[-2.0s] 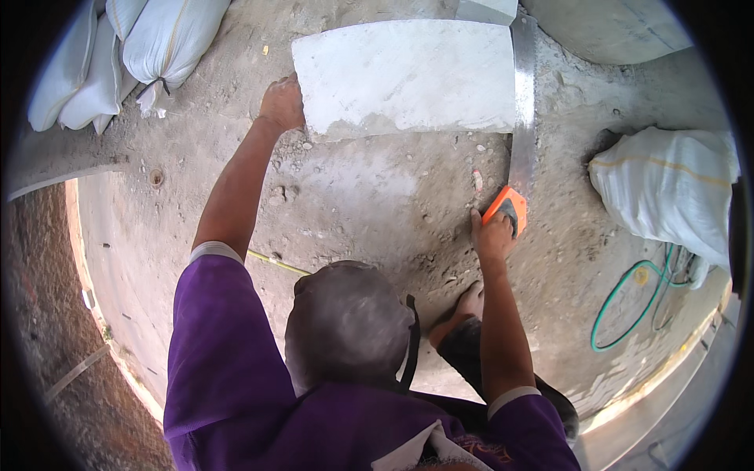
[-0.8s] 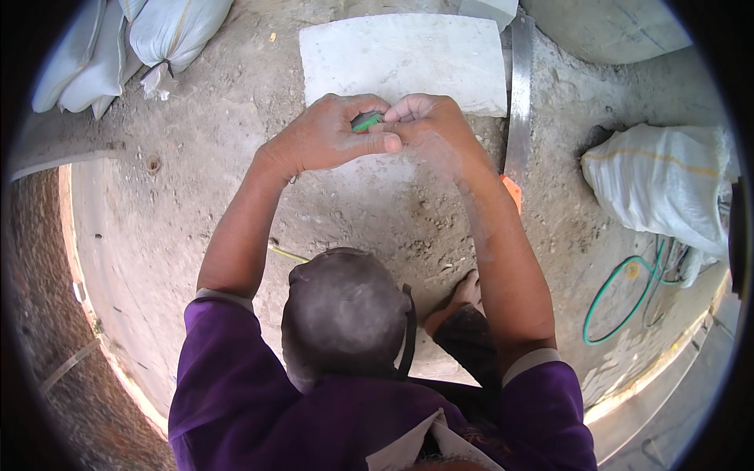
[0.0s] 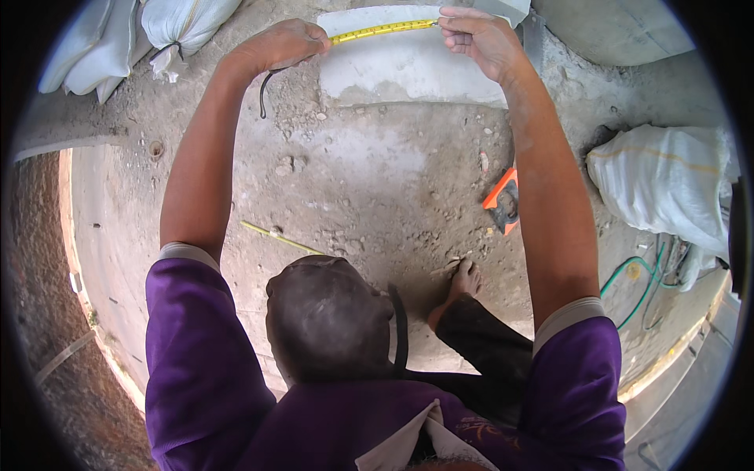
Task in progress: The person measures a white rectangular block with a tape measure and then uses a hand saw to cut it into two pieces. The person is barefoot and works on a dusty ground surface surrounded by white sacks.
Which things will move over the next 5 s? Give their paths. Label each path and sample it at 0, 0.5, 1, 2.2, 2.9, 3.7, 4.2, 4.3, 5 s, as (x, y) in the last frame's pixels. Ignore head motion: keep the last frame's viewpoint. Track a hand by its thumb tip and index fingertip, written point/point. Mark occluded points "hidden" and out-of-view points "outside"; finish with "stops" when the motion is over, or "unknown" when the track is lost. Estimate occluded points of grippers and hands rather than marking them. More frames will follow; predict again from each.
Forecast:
hand saw with orange handle: (507, 188) (507, 188) (507, 188) (507, 188) (507, 188) (507, 188) (507, 188) (507, 188) (541, 142)
green tape measure with yellow blade: (320, 42) (300, 25) (300, 15) (304, 18) (304, 18) (308, 19) (268, 52) (249, 87) hidden
left hand: (326, 49)/(312, 55) (310, 26)/(308, 25) (291, 21)/(289, 20) (292, 25)/(293, 24) (299, 26)/(297, 26) (308, 26)/(307, 25) (276, 66)/(270, 63) (262, 97)/(251, 94) (367, 19)/(357, 2)
right hand: (445, 16)/(438, 15) (446, 7)/(444, 8) (431, 3)/(441, 6) (432, 4)/(426, 2) (430, 6)/(437, 12) (435, 3)/(439, 5) (462, 57)/(472, 28) (531, 128)/(538, 121) (507, 224)/(512, 227)

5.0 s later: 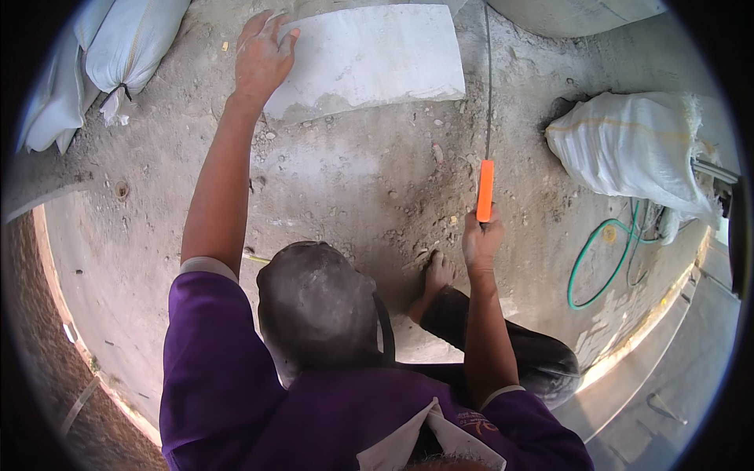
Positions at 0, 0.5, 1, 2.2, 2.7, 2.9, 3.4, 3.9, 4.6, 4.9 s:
hand saw with orange handle: (489, 130) (467, 142) (395, 118) (378, 119) (372, 101) (376, 95) (376, 96) (379, 107) stops
left hand: (297, 31)/(286, 14) (336, 16)/(320, 13) (351, 14)/(320, 11) (356, 11)/(323, 10) (348, 9)/(320, 9) (341, 14)/(321, 11) (338, 13)/(320, 12) (339, 11)/(318, 10) stops
right hand: (468, 210)/(474, 212) (480, 256)/(508, 223) (415, 216)/(431, 188) (385, 210)/(409, 176) (377, 179)/(395, 156) (384, 176)/(406, 148) stops

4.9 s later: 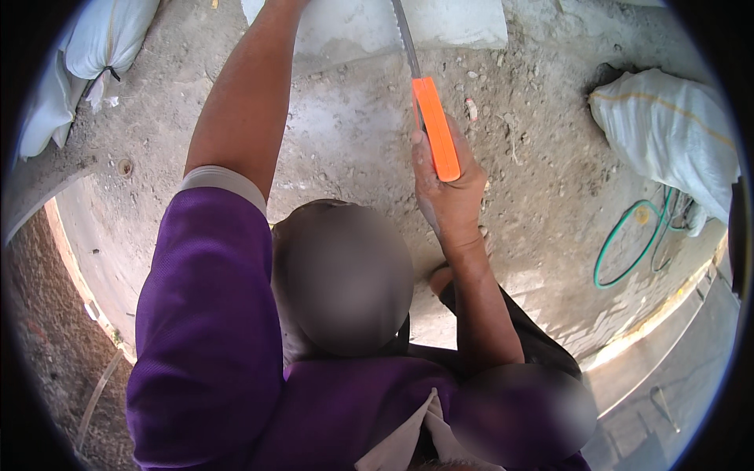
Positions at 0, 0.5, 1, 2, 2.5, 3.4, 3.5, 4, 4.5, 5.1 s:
hand saw with orange handle: (412, 59) (410, 59) (410, 64) (418, 98) (416, 94) (411, 50) (414, 47) (406, 51) (423, 94) (414, 90)
right hand: (415, 141)/(437, 112) (413, 143)/(434, 116) (415, 151)/(436, 120) (417, 183)/(436, 156) (423, 187)/(439, 157) (425, 145)/(441, 118) (418, 129)/(437, 103) (410, 133)/(435, 105) (443, 198)/(449, 172) (425, 172)/(433, 150)

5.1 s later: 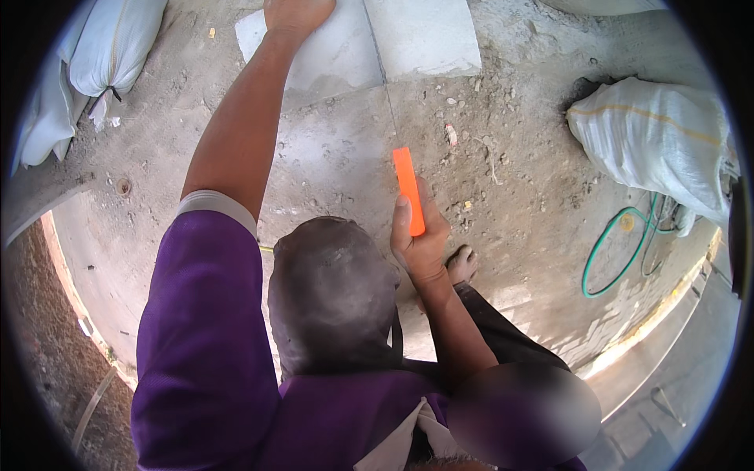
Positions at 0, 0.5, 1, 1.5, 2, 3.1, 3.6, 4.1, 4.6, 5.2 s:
hand saw with orange handle: (392, 120) (391, 108) (391, 116) (394, 135) (406, 156) (392, 120) (401, 158) (406, 164) (399, 135) (392, 118)
right hand: (405, 196)/(411, 174) (405, 193)/(414, 169) (406, 199)/(412, 172) (415, 225)/(421, 197) (421, 235)/(428, 209) (411, 201)/(417, 176) (411, 238)/(423, 213) (426, 248)/(431, 224) (420, 210)/(424, 192) (409, 204)/(414, 182)

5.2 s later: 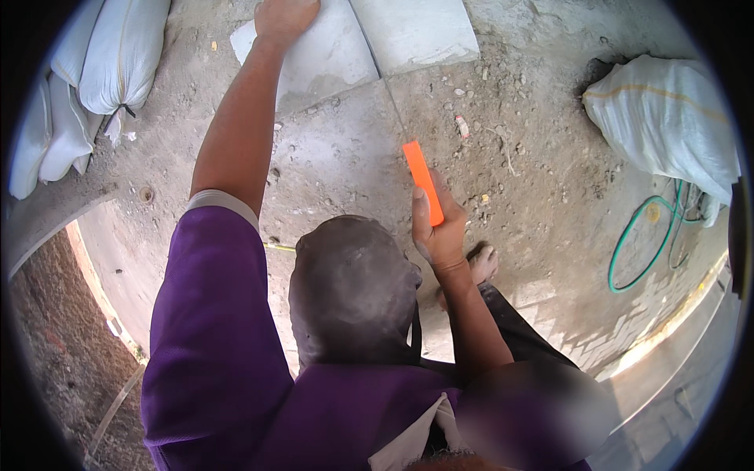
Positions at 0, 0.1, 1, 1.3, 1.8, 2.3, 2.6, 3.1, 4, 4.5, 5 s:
hand saw with orange handle: (397, 114) (406, 152) (414, 154) (391, 103) (406, 140) (413, 155) (395, 131) (409, 161) (411, 155) (398, 123) (383, 84)
left hand: outside outside outside outside/(292, 3) outside outside outside/(288, 0) outside outside outside outside
right hand: (419, 202)/(425, 179) (427, 229)/(433, 206) (432, 226)/(437, 199) (416, 176)/(421, 155) (429, 218)/(433, 192) (437, 229)/(439, 208) (423, 220)/(422, 200) (429, 229)/(432, 209) (430, 227)/(433, 204) (417, 187)/(420, 163) (409, 163)/(412, 147)

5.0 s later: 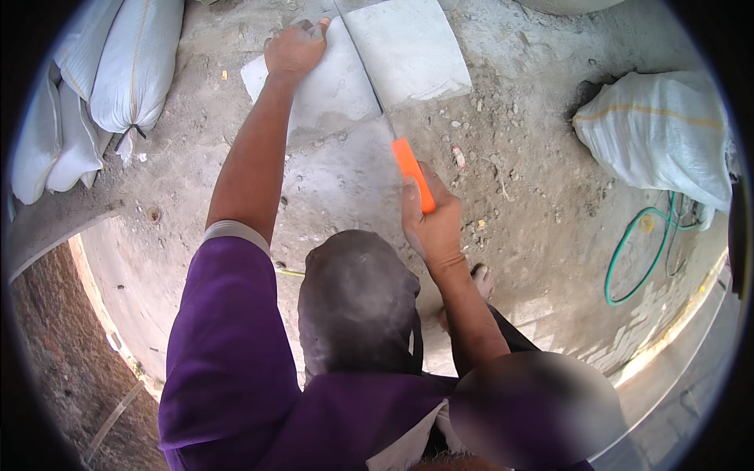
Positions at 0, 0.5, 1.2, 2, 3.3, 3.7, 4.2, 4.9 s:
hand saw with orange handle: (388, 120) (389, 130) (395, 137) (391, 128) (394, 139) (408, 160) (400, 147) (421, 201)
left hand: (325, 22)/(308, 28) (328, 31)/(312, 37) (330, 22)/(311, 26) (325, 23)/(307, 28) (326, 20)/(304, 23) (330, 21)/(314, 27) (323, 19)/(306, 22) (316, 18)/(292, 18)
right hand: (412, 194)/(414, 179) (411, 198)/(414, 180) (417, 201)/(420, 183) (418, 202)/(424, 185) (415, 205)/(419, 188) (428, 227)/(432, 211) (426, 211)/(428, 194) (434, 251)/(440, 230)

